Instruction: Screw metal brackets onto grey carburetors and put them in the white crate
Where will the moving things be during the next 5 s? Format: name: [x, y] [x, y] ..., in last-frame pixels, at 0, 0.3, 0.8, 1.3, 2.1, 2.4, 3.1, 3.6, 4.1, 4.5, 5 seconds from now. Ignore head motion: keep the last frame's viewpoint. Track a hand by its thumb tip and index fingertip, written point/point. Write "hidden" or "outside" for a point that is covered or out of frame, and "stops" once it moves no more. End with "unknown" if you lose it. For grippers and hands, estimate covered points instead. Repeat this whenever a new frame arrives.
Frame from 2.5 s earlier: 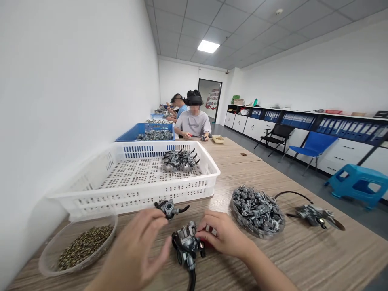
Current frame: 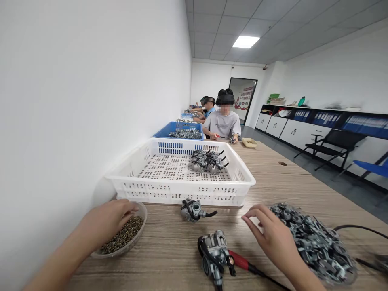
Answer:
small metal bracket: hidden hidden hidden hidden hidden hidden hidden [224, 236] [220, 236] [217, 235] [215, 241]
left hand: [132, 212]/[135, 215] [175, 226]/[176, 206] [208, 268]/[210, 234] [207, 265]/[213, 235] [208, 272]/[213, 236] [208, 273]/[213, 237] [209, 270]/[212, 236] [213, 264]/[215, 238] [222, 268]/[220, 242] [216, 252]/[221, 252] [209, 244]/[219, 235]
right hand: [245, 217]/[246, 219] [283, 208]/[286, 213] [281, 216]/[287, 225] [275, 217]/[281, 225] [275, 215]/[281, 224] [277, 211]/[284, 219] [287, 201]/[290, 208] [225, 218]/[225, 227] [226, 231]/[226, 240] [218, 237]/[218, 246] [223, 235]/[218, 238]

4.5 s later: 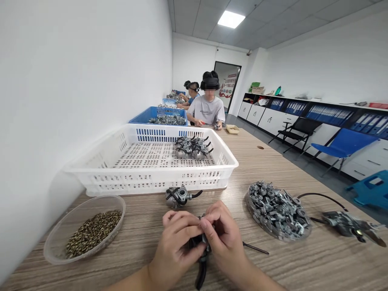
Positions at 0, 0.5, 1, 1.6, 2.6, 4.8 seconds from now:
small metal bracket: [202, 218] [200, 224] [200, 229] [202, 233] [198, 226] hidden
left hand: [201, 234]/[206, 234] [195, 227]/[204, 218] [196, 232]/[204, 221] [197, 236]/[206, 226] [194, 228]/[200, 217] unknown
right hand: [203, 220]/[203, 229] [208, 218]/[203, 220] [208, 222]/[204, 228] [210, 228]/[207, 235] [214, 231]/[203, 220] [105, 234]/[110, 223]

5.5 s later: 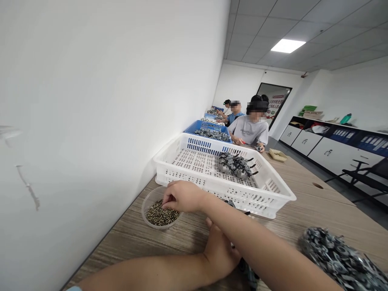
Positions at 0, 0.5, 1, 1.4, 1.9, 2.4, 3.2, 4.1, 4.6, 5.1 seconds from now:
small metal bracket: hidden hidden [243, 230] [244, 229] [241, 224] [242, 233] [236, 226] [239, 231] [241, 230] [243, 224]
small brass screw: [162, 207] [186, 195] [250, 218] [255, 229] [252, 234] [250, 235] [244, 230] [240, 223] [245, 222] hidden
right hand: [163, 209]/[167, 207] [187, 197]/[185, 197] [253, 220]/[250, 219] [258, 231]/[256, 230] [255, 241]/[254, 238] [253, 241]/[250, 238] [244, 234]/[246, 235] [242, 228]/[243, 228] [245, 226]/[246, 226] [250, 220]/[253, 227]

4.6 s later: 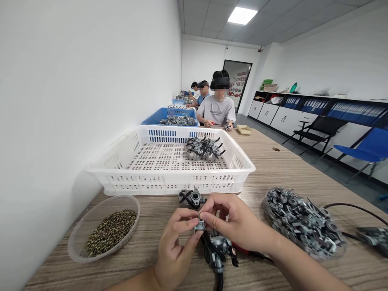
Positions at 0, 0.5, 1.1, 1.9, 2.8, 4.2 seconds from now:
small metal bracket: [199, 226] [200, 219] [201, 225] [203, 231] [203, 235] [209, 239]
left hand: [196, 229]/[198, 225] [193, 225]/[195, 221] [195, 232]/[197, 226] [196, 237]/[199, 231] [195, 236]/[198, 232] [202, 240]/[197, 248]
right hand: [197, 224]/[202, 220] [204, 214]/[210, 219] [204, 224]/[213, 229] [217, 235]/[213, 239] [207, 243]/[206, 229] [215, 258]/[201, 238]

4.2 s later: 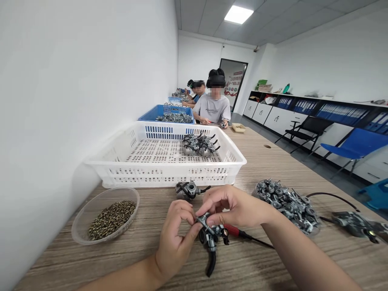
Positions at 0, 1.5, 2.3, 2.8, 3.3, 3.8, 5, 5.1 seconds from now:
small metal bracket: [203, 220] [205, 217] [221, 200] [223, 210] [214, 212] [212, 212] [212, 217] [212, 217]
left hand: [197, 221]/[193, 228] [199, 218]/[192, 229] [217, 246]/[211, 212] [216, 248]/[209, 217] [211, 240]/[207, 222] [212, 240]/[208, 221] [213, 247]/[207, 225] [213, 247]/[207, 223]
right hand: [208, 233]/[196, 218] [207, 232]/[198, 216] [221, 210]/[215, 201] [223, 219]/[219, 210] [216, 218]/[212, 208] [217, 217]/[216, 209] [217, 223]/[212, 214] [218, 223]/[212, 215]

